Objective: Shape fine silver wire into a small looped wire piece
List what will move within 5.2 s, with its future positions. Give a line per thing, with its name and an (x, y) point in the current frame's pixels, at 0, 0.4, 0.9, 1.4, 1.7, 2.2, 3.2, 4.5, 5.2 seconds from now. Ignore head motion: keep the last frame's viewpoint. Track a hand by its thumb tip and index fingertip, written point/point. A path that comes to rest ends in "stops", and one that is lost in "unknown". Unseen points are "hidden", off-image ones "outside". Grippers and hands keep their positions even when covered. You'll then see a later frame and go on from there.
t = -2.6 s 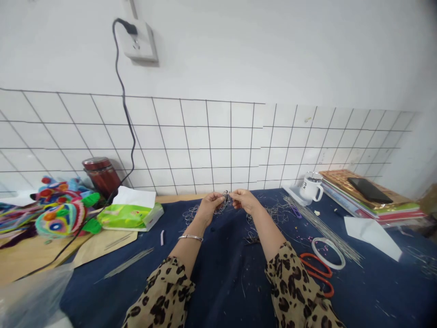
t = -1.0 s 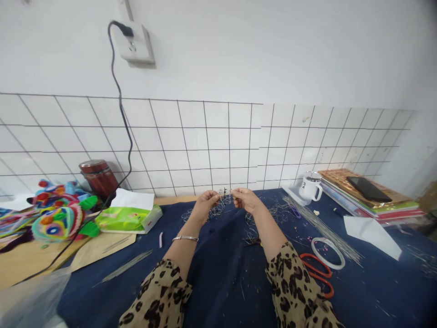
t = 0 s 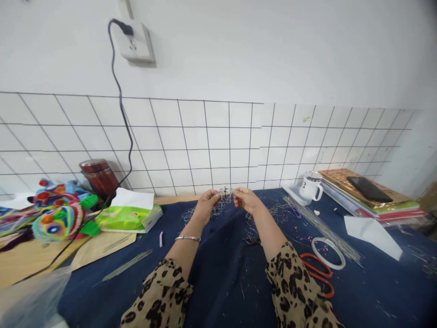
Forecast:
left hand: (221, 194)/(219, 195) (224, 196)/(223, 197) (219, 194)/(218, 195) (223, 195)/(222, 196) (220, 194)/(218, 195) (225, 196)/(224, 197) (222, 195)/(222, 196) (222, 195)/(221, 196) (213, 192)/(213, 188)
right hand: (234, 192)/(235, 194) (229, 193)/(231, 196) (233, 191)/(234, 193) (230, 192)/(231, 195) (233, 191)/(234, 193) (228, 193)/(230, 196) (230, 193)/(231, 194) (230, 192)/(231, 195) (233, 190)/(230, 184)

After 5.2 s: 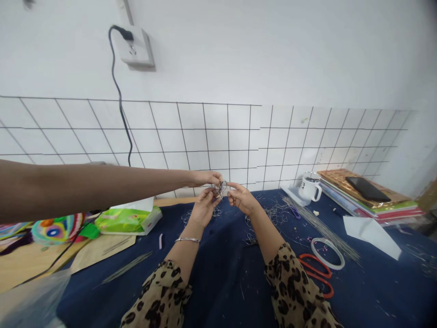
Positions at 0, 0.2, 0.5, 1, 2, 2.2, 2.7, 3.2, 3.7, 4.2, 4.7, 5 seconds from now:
looped silver wire ornament with beads: (222, 190) (212, 167) hidden hidden hidden hidden hidden hidden hidden hidden hidden hidden
looped silver wire ornament with dark beads: hidden hidden (210, 213) (210, 213) (210, 213) (216, 214) (230, 195) (228, 191) (223, 190) (220, 189) (220, 191) (221, 193)
left hand: (212, 193)/(213, 190) (211, 195)/(213, 192) (230, 209)/(229, 209) (228, 210)/(229, 211) (209, 205)/(208, 208) (210, 205)/(210, 207) (212, 201)/(211, 204) (223, 194)/(220, 183) (215, 191)/(214, 191) (212, 188)/(216, 187) (214, 192)/(214, 192) (212, 190)/(212, 191)
right hand: (232, 191)/(229, 185) (234, 192)/(232, 190) (228, 214)/(226, 213) (229, 213)/(226, 211) (225, 206)/(224, 207) (218, 213)/(219, 208) (232, 193)/(231, 192) (230, 190)/(229, 187) (229, 187)/(226, 187) (224, 193)/(222, 187) (222, 197)/(226, 194) (228, 189)/(226, 189)

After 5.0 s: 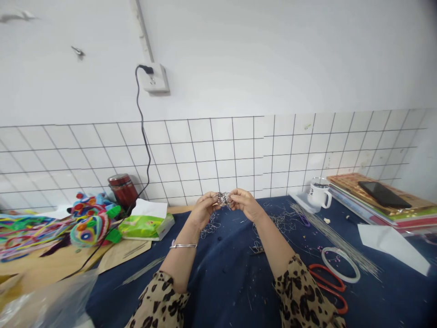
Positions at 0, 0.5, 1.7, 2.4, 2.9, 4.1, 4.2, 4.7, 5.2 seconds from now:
looped silver wire ornament with dark beads: (224, 200) (224, 200) (224, 195) (226, 196) (225, 197) (212, 193) (215, 193) (224, 197) (225, 198)
left hand: (218, 197)/(218, 198) (223, 200)/(223, 199) (224, 198)/(220, 193) (221, 200)/(218, 198) (218, 201)/(218, 194) (207, 195)/(206, 188) (211, 196)/(210, 189) (220, 199)/(218, 194) (223, 201)/(222, 197)
right hand: (233, 196)/(232, 197) (231, 198)/(230, 198) (230, 199)/(229, 194) (236, 198)/(234, 196) (235, 197)/(234, 196) (245, 186)/(244, 185) (236, 191)/(235, 190) (227, 198)/(225, 192) (227, 200)/(224, 199)

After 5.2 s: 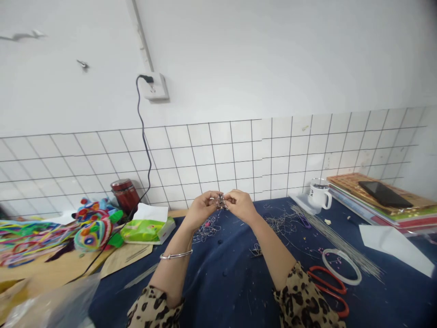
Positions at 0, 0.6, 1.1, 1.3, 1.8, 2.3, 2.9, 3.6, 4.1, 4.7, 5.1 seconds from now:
right hand: (225, 203)/(223, 201) (226, 208)/(225, 204) (227, 206)/(226, 203) (227, 204)/(226, 198) (227, 205)/(224, 198) (233, 196)/(229, 196) (231, 196)/(228, 195) (229, 199)/(227, 194) (229, 198)/(227, 196) (235, 196)/(234, 194) (235, 198)/(232, 195)

